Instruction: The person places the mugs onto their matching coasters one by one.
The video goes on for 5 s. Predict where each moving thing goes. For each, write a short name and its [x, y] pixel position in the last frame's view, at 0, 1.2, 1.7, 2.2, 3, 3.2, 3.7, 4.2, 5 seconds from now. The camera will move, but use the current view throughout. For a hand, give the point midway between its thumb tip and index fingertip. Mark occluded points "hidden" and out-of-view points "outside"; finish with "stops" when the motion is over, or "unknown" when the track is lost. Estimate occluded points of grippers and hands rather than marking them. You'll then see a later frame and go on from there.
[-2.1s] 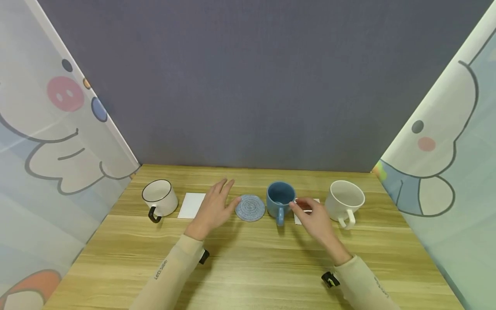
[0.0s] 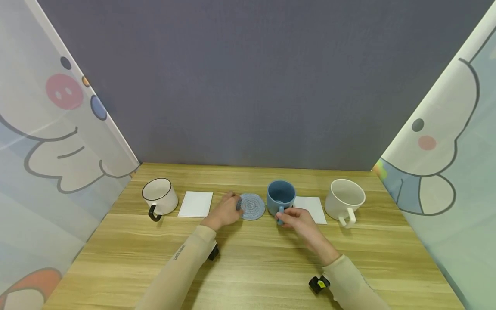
blue mug: [281, 198] [280, 196] [278, 192] [271, 189] [258, 188] [255, 188] [252, 191] stops
right hand: [277, 219] [277, 217] [274, 213] [267, 209] [253, 205] [251, 205] [247, 210] [246, 213] [274, 211]

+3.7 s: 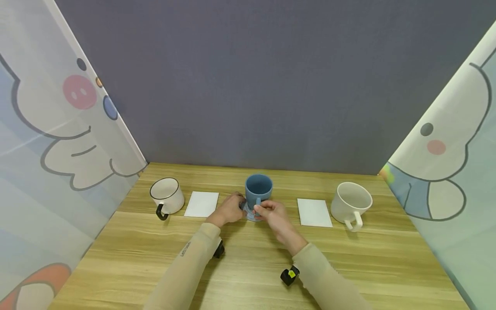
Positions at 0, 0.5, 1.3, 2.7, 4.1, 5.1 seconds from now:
left hand: [244, 211] [245, 212] [245, 213] [245, 213] [245, 212] [237, 187]
right hand: [253, 211] [252, 213] [280, 212] [351, 217] [358, 224] [360, 224]

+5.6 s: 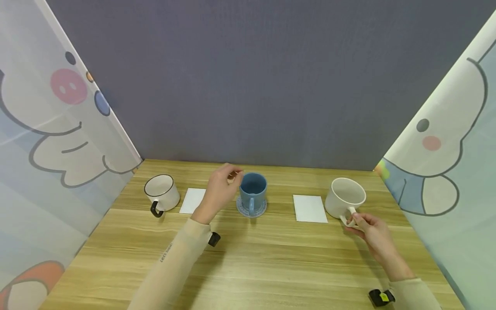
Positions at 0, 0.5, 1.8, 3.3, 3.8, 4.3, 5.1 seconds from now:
large cream mug: [345, 198] [345, 198] [345, 198] [345, 198] [345, 196] [347, 192] [330, 191]
left hand: [241, 174] [266, 180] [305, 197] [300, 215] stops
right hand: [355, 220] [355, 220] [355, 220] [353, 217] [353, 213] [354, 213] [335, 210]

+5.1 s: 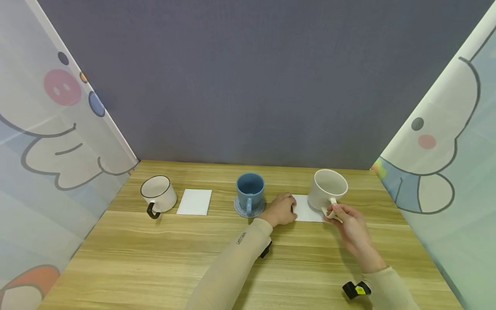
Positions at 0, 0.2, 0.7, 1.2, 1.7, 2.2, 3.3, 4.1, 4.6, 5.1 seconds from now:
large cream mug: [328, 190] [323, 191] [315, 190] [313, 193] stops
left hand: [298, 214] [298, 214] [298, 215] [297, 215] [296, 218] [295, 219] [283, 216] [241, 201] [218, 195] [191, 191]
right hand: [333, 209] [328, 209] [319, 206] [316, 211] [317, 214] stops

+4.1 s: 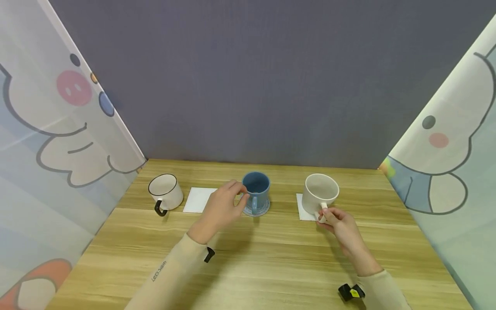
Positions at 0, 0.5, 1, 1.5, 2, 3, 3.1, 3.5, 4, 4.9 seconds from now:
left hand: [246, 199] [224, 193] [197, 189] [171, 185] [151, 192] [157, 207] stops

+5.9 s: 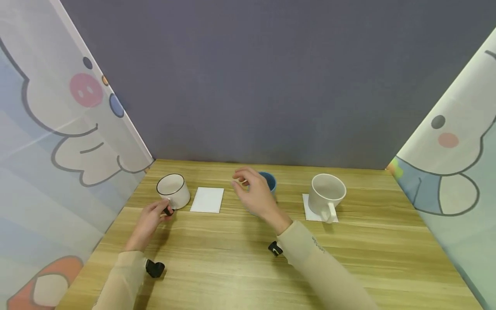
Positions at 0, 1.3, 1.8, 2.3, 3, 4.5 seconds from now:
white mug with black rim and handle: [174, 192] [174, 192] [174, 192] [173, 192] [173, 191] [193, 185]
left hand: [164, 206] [165, 206] [165, 207] [165, 206] [165, 203] [183, 199]
right hand: [229, 182] [213, 198] [214, 204] stops

